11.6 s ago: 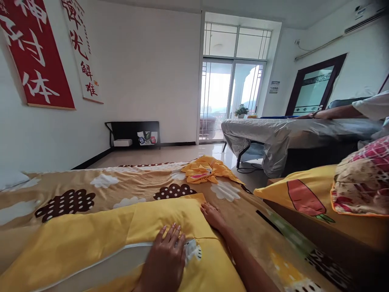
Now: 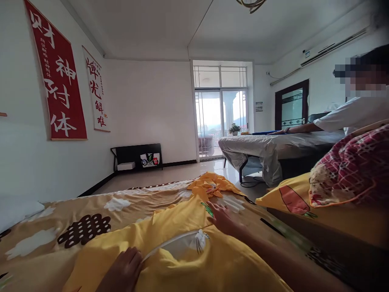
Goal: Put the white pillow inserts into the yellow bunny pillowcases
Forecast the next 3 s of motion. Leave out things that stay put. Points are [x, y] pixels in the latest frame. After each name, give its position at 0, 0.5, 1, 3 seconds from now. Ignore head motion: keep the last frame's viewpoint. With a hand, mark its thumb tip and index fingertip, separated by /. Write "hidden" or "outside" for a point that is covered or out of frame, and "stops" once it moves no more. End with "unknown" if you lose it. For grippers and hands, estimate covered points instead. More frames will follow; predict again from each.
yellow bunny pillowcase: [170, 255] [162, 259] [157, 267] [127, 274]
white pillow insert: [173, 247] [167, 243] [163, 234] outside
left hand: [137, 265]/[142, 267] [126, 259]/[129, 264] [104, 275]/[102, 277] outside
right hand: [210, 216]/[207, 202] [221, 240]/[217, 241] [225, 227]/[227, 231] outside

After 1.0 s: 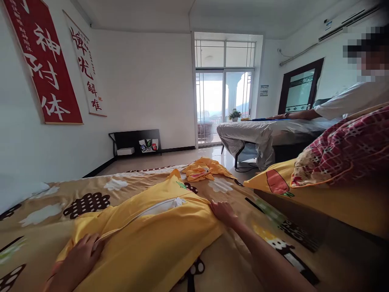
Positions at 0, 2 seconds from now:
yellow bunny pillowcase: [149, 235] [122, 239]
white pillow insert: [155, 210] [162, 263]
left hand: [103, 240]/[102, 242] [188, 291]/outside
right hand: [211, 205]/[214, 208] [218, 254]/[217, 260]

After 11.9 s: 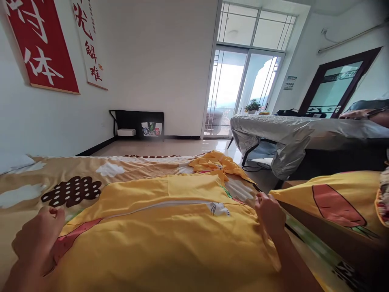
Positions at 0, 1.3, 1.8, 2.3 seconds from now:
yellow bunny pillowcase: [167, 235] [166, 239] [164, 248] [175, 260]
right hand: [257, 196]/[255, 196] [268, 249]/[266, 245] [286, 250]/[275, 234] [230, 208]/[225, 191]

